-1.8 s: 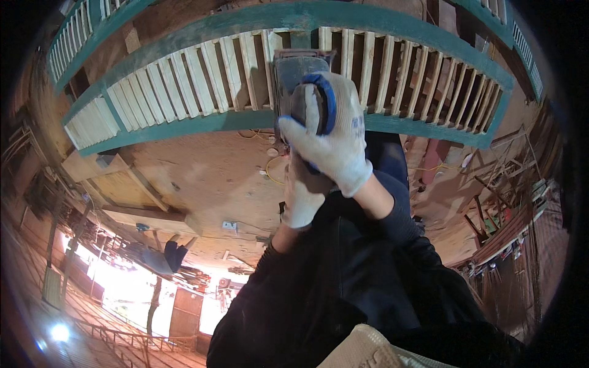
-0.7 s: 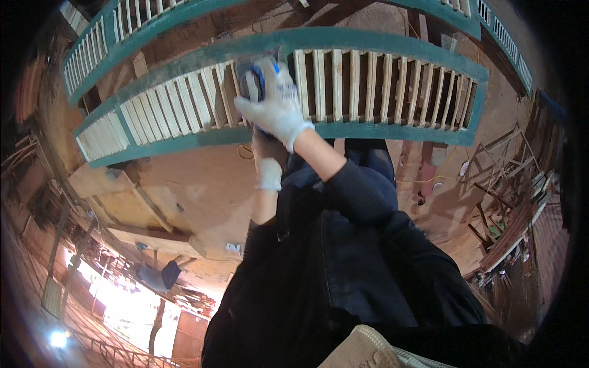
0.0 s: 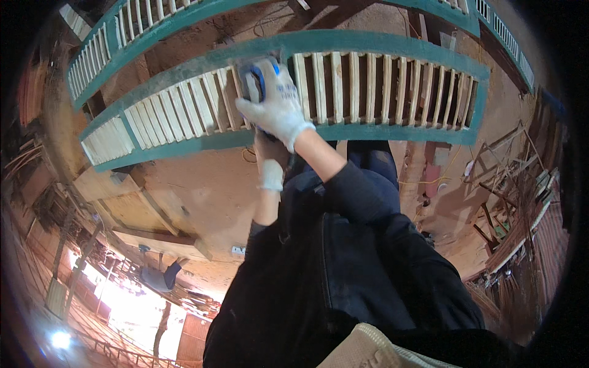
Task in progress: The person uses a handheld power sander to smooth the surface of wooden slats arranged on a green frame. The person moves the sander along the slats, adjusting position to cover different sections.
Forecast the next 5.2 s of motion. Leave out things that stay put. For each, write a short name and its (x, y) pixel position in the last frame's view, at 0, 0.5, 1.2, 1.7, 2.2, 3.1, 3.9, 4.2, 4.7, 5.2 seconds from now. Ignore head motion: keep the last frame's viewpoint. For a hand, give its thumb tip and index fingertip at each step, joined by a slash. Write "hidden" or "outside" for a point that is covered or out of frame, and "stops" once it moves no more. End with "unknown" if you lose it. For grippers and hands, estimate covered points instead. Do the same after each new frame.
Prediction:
blue and grey power sander with yellow cord: (258, 85) (267, 84) (277, 109) (270, 50) (286, 137) (232, 41) (204, 56) (291, 38) (435, 42) (346, 31)
left hand: (288, 128)/(272, 116) (292, 127)/(276, 113) (305, 143)/(286, 124) (297, 82)/(282, 67) (315, 170)/(298, 154) (290, 7)/(281, 19) (355, 154)/(352, 147) (398, 152)/(392, 143) (430, 143)/(427, 133) (387, 145)/(385, 140)
right hand: (243, 102)/(260, 69) (248, 100)/(269, 66) (261, 131)/(276, 98) (247, 47)/(270, 13) (271, 157)/(286, 127) (229, 51)/(190, 22) (201, 61)/(169, 48) (307, 40)/(259, 13) (456, 61)/(436, 14) (363, 42)/(334, 0)

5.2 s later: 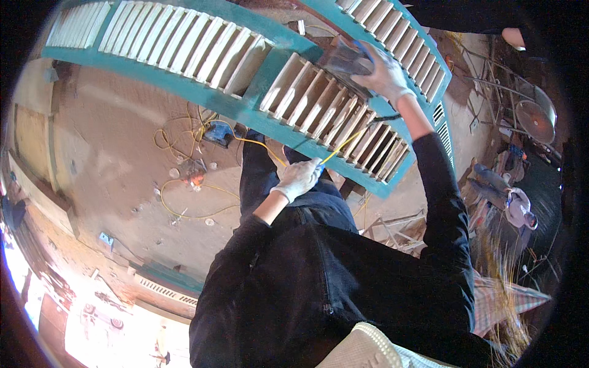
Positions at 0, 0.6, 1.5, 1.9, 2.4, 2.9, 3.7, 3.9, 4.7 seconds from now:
blue and grey power sander with yellow cord: (350, 63) (278, 29) (326, 168) (212, 118) (229, 111) (274, 137) (140, 73) (129, 82) (189, 93)
left hand: (318, 168)/(317, 164) (256, 158)/(259, 149) (267, 185)/(274, 179) (216, 131)/(203, 115) (245, 94)/(204, 95) (302, 140)/(254, 133) (127, 76)/(141, 71) (117, 68)/(131, 65) (165, 93)/(176, 84)
right hand: (355, 77)/(360, 40) (267, 18)/outside (316, 185)/(317, 159) (220, 130)/(207, 101) (228, 110)/(227, 79) (274, 141)/(275, 109) (130, 83)/(127, 67) (115, 83)/(116, 56) (201, 104)/(209, 89)

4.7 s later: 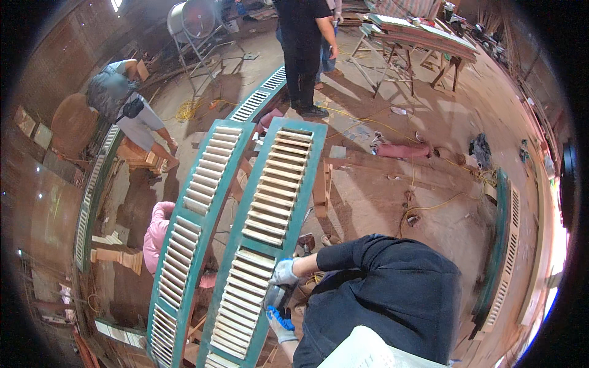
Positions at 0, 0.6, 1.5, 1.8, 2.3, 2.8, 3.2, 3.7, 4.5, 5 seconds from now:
blue and grey power sander with yellow cord: (278, 293) (280, 281) (268, 309) (267, 311) (268, 312) (267, 318) stops
left hand: (275, 308)/(272, 303) (271, 296)/(273, 289) (259, 322)/(259, 314) (261, 325)/(260, 318) (263, 325)/(259, 319) (258, 333)/(259, 328) stops
right hand: (287, 285)/(276, 281) (282, 268)/(276, 267) (273, 297)/(265, 295) (274, 299)/(266, 297) (277, 301)/(267, 299) (278, 311)/(267, 306) stops

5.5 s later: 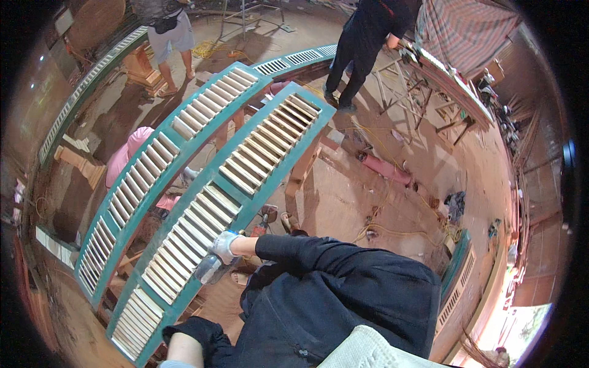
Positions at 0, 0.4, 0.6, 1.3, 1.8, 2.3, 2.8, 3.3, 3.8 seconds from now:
blue and grey power sander with yellow cord: (213, 266) (208, 265) (213, 265) (249, 269) (252, 300) (236, 299) (240, 266) (235, 269) hidden
right hand: (228, 261)/(216, 252) (223, 259)/(213, 252) (225, 260)/(213, 253) (260, 284)/(243, 266) (279, 276)/(272, 271) (261, 321)/(256, 314) (246, 290)/(248, 284) (280, 260)/(277, 254) (302, 226)/(296, 218)

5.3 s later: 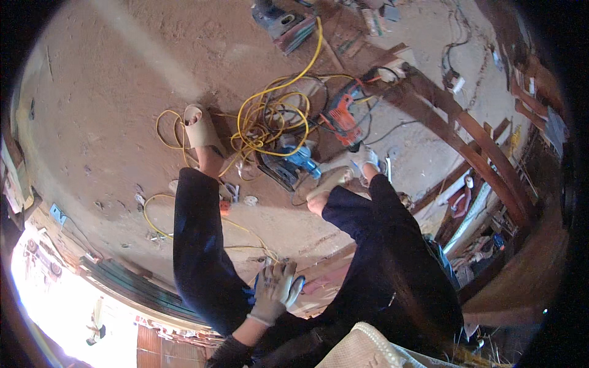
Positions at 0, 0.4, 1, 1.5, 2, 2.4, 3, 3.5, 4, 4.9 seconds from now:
red drill with sanding disc: (342, 121) (367, 184) outside hidden hidden hidden hidden hidden hidden hidden
left hand: (300, 279)/(293, 265) (312, 282)/(304, 267) unknown
right hand: (346, 154)/(357, 146) (380, 225)/(388, 211) outside unknown

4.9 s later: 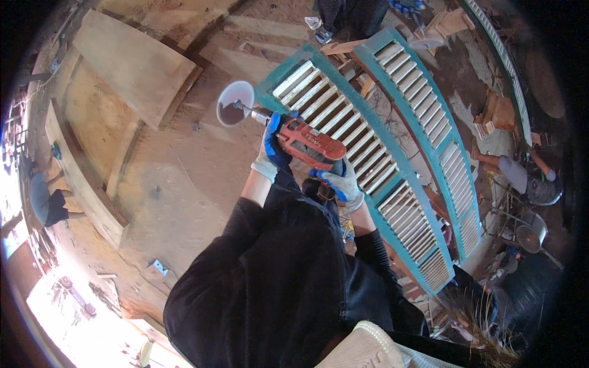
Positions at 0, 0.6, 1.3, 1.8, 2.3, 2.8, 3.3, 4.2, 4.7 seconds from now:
red drill with sanding disc: (308, 143) (334, 138) (335, 139) (328, 146) (329, 147) (352, 122) (333, 139) (326, 136) (332, 127)
left hand: (275, 116)/(295, 113) (334, 103)/(332, 110) (326, 112)/(325, 116) (320, 120)/(318, 122) (319, 119)/(319, 119) (341, 94)/(337, 103) (325, 111)/(323, 114) (316, 106)/(315, 109) (324, 94)/(325, 97)
right hand: (321, 176)/(326, 147) (338, 137)/(332, 128) (338, 132)/(332, 122) (333, 143)/(328, 130) (332, 143)/(329, 128) (350, 119)/(347, 105) (336, 133)/(331, 122) (329, 130)/(325, 115) (337, 116)/(335, 105)

